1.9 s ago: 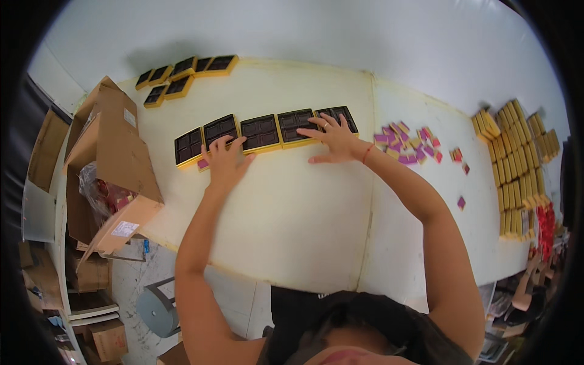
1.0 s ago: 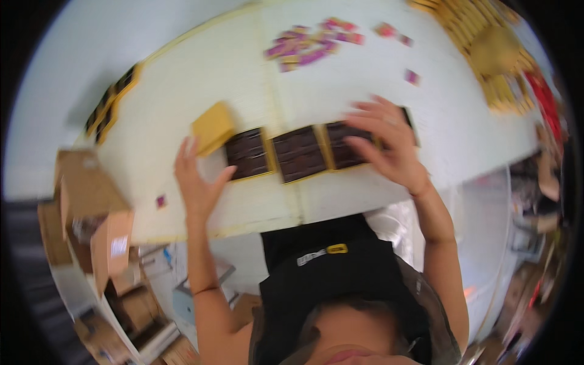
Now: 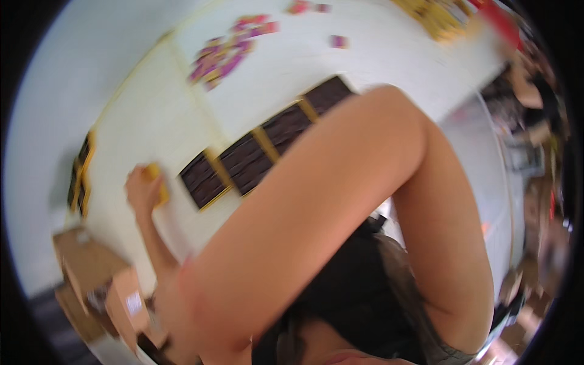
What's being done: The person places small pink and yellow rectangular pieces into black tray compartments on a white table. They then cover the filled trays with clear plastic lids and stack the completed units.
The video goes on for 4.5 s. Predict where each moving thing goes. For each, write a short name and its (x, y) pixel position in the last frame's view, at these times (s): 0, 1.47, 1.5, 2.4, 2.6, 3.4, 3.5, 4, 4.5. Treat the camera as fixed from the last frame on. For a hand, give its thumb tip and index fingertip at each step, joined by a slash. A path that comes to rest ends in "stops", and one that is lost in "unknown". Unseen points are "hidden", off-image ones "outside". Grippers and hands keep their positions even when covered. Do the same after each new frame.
gold box with black tray: (156, 183) (203, 207) (204, 208) (211, 214) stops
gold box with black tray: (204, 179) (228, 183) (229, 183) (238, 176) stops
purple and gold piece: (150, 252) (150, 252) (150, 252) (155, 252) (163, 250) (177, 236) (175, 226) (187, 215) (197, 216)
purple and gold piece: hidden hidden hidden (232, 60) (234, 77) (229, 175) (227, 180) (218, 195) (217, 220)
left hand: (159, 174)/(144, 166) (202, 228)/(183, 212) (201, 229)/(184, 212) (160, 247)/(149, 241) (172, 253)/(160, 243) (183, 236)/(181, 235) (184, 232)/(180, 228) (192, 213)/(186, 213) (199, 213)/(191, 208)
right hand: (188, 250)/(158, 245) (262, 191)/(216, 174) (263, 191)/(216, 173) (238, 70)/(225, 61) (236, 75)/(231, 66) (251, 175)/(240, 183) (249, 181)/(240, 187) (233, 195)/(216, 188) (230, 212)/(219, 213)

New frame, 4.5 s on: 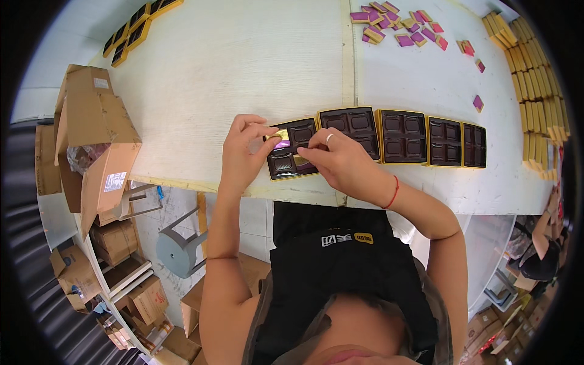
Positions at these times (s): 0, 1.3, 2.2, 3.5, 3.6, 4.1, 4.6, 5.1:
purple and gold piece: (302, 159) (316, 164) stops
purple and gold piece: hidden (350, 54) (345, 125) (338, 125) stops
purple and gold piece: hidden (404, 99) (367, 150) stops
purple and gold piece: hidden hidden hidden (387, 92) (383, 101) (390, 124) stops
purple and gold piece: hidden hidden hidden (406, 85) (413, 108) (409, 136) (412, 140) (404, 150)
left hand: (276, 137)/(273, 126) (361, 63)/(355, 51) (329, 153)/(337, 130) (389, 87)/(393, 82) (387, 99)/(396, 97) (385, 127)/(396, 120) (386, 159)/(396, 132) (377, 161)/(394, 134)
right hand: (317, 161)/(308, 153) (403, 97)/(396, 83) (369, 155)/(367, 150) (420, 94)/(413, 84) (425, 114)/(416, 102) (425, 142)/(418, 134) (427, 143)/(420, 128) (414, 155)/(406, 147)

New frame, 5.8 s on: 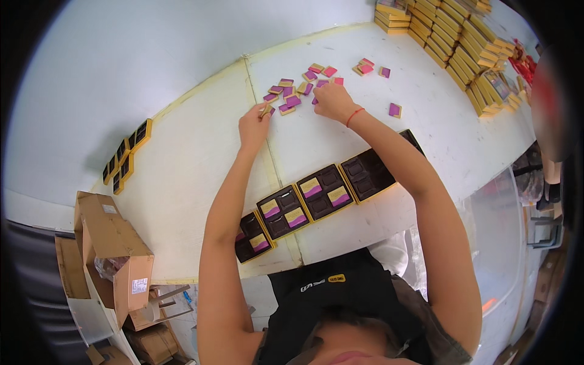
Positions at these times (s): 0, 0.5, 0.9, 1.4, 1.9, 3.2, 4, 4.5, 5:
gold box with black tray: (408, 149) (408, 149) (408, 149) (408, 149) (408, 149) (408, 149) (408, 149) (408, 149) (395, 171)
purple and gold piece: (266, 111) (345, 153) (364, 168) (366, 167) (365, 166) (351, 182) stops
purple and gold piece: (318, 99) (376, 157) (396, 162) (387, 171) (386, 179) (374, 195) stops
purple and gold piece: hidden hidden hidden hidden hidden (289, 117) (359, 151) (390, 155) (383, 150)
purple and gold piece: hidden hidden hidden hidden hidden (397, 112) (416, 151) (417, 172) (415, 170)
left hand: (273, 116)/(269, 105) (342, 148)/(345, 140) (358, 171)/(357, 160) (362, 207)/(359, 171) (358, 208)/(360, 173) (292, 120)/(291, 109) (356, 145)/(360, 138) (380, 157)/(380, 149) (373, 150)/(377, 141)
right hand: (321, 104)/(321, 98) (381, 154)/(372, 148) (399, 163)/(390, 152) (388, 179)/(378, 176) (386, 179)/(382, 174) (399, 116)/(394, 113) (417, 153)/(416, 138) (419, 165)/(417, 153) (415, 176)/(416, 166)

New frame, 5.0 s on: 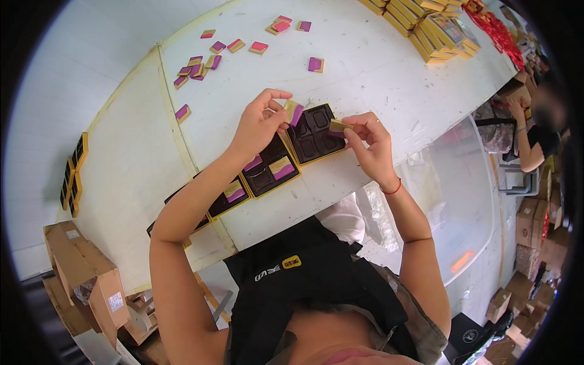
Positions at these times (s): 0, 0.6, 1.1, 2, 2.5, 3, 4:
purple and gold piece: (293, 113) (294, 115) (332, 126) (307, 134) stops
purple and gold piece: (339, 129) (339, 147) (364, 143) (333, 153) stops
pink and gold piece: (258, 47) (258, 47) (258, 47) (258, 47) (243, 83) (300, 140) (311, 158)
pink and gold piece: hidden hidden hidden (272, 27) (277, 35) (319, 104) (330, 133)
left hand: (287, 114)/(291, 103) (290, 119)/(290, 104) (329, 119)/(340, 113) (264, 54)/(261, 43) (236, 87)/(238, 77) (295, 143)/(300, 130) (246, 57)/(242, 50)
right hand: (344, 135)/(343, 123) (350, 150)/(355, 141) (372, 141)/(366, 133) (303, 57)/(297, 49) (278, 38)/(274, 38) (327, 100)/(317, 90) (290, 52)/(281, 45)

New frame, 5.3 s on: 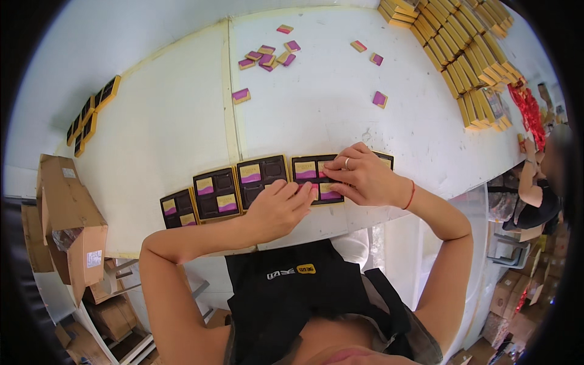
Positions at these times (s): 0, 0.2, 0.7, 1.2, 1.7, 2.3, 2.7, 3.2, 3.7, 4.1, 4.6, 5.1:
pink and gold piece: (285, 29) (285, 29) (271, 62) (253, 116) (251, 188) (261, 192) (257, 194) stops
pink and gold piece: (359, 46) (359, 46) (352, 44) (311, 113) (271, 164) (274, 171) (272, 172) stops
pink and gold piece: hidden hidden hidden hidden hidden hidden hidden hidden hidden hidden (136, 139) (174, 137)
pink and gold piece: hidden hidden hidden hidden hidden hidden hidden hidden hidden hidden (140, 142) (195, 141)
left hand: (304, 210)/(313, 191) (308, 192)/(313, 181) (287, 33)/(284, 30) (257, 124)/(261, 109) (264, 201)/(250, 184) (273, 217)/(261, 191) (226, 212)/(205, 183) (78, 242)/(76, 241) (91, 209)/(88, 210) (67, 231)/(66, 236) (123, 143)/(132, 138) (169, 141)/(173, 131)
right hand: (335, 186)/(331, 176) (336, 137)/(328, 131) (351, 45)/(350, 41) (310, 110)/(308, 102) (280, 159)/(282, 155) (288, 169)/(279, 168) (292, 185)/(279, 171) (297, 206)/(290, 197) (272, 225)/(261, 217) (257, 230)/(248, 225) (167, 181)/(156, 162) (209, 138)/(205, 140)

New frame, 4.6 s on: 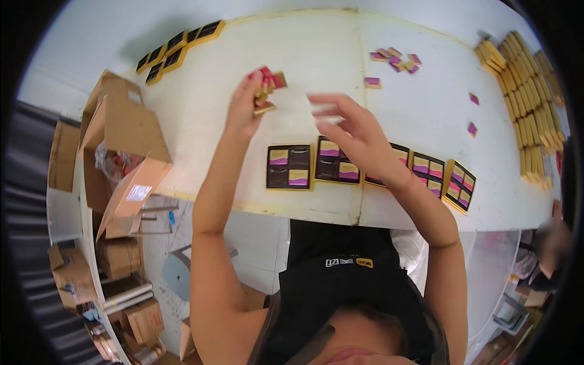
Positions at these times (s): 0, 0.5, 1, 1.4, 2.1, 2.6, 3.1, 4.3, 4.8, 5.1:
pink and gold piece: (265, 77) (294, 94) (305, 108) (318, 141) (332, 171) (331, 171) (331, 171) (331, 171) (331, 171) hidden
pink and gold piece: (276, 80) (340, 103) (356, 127) (353, 145) (351, 152) (354, 153) (354, 153) (354, 153) (354, 153) hidden
pink and gold piece: hidden (282, 117) (282, 117) (282, 117) (282, 117) (280, 116) (268, 143) (287, 173) hidden hidden
pink and gold piece: hidden (309, 103) (309, 103) (309, 103) (309, 103) (310, 101) (310, 121) (303, 156) (287, 158) hidden
left hand: (252, 74)/(262, 74) (293, 95)/(298, 87) (304, 110)/(306, 102) (317, 140)/(317, 131) (327, 172)/(329, 162) (282, 123)/(281, 108) (273, 154)/(265, 141) (297, 189)/(286, 166) (277, 188)/(275, 167) (280, 175)/(271, 157)
right hand: (323, 126)/(314, 103) (348, 107)/(344, 107) (367, 135)/(363, 134) (357, 149)/(356, 142) (362, 160)/(358, 155) (312, 105)/(312, 95) (318, 123)/(310, 118) (311, 182)/(308, 160) (484, 259)/(488, 253) (445, 289)/(441, 290)

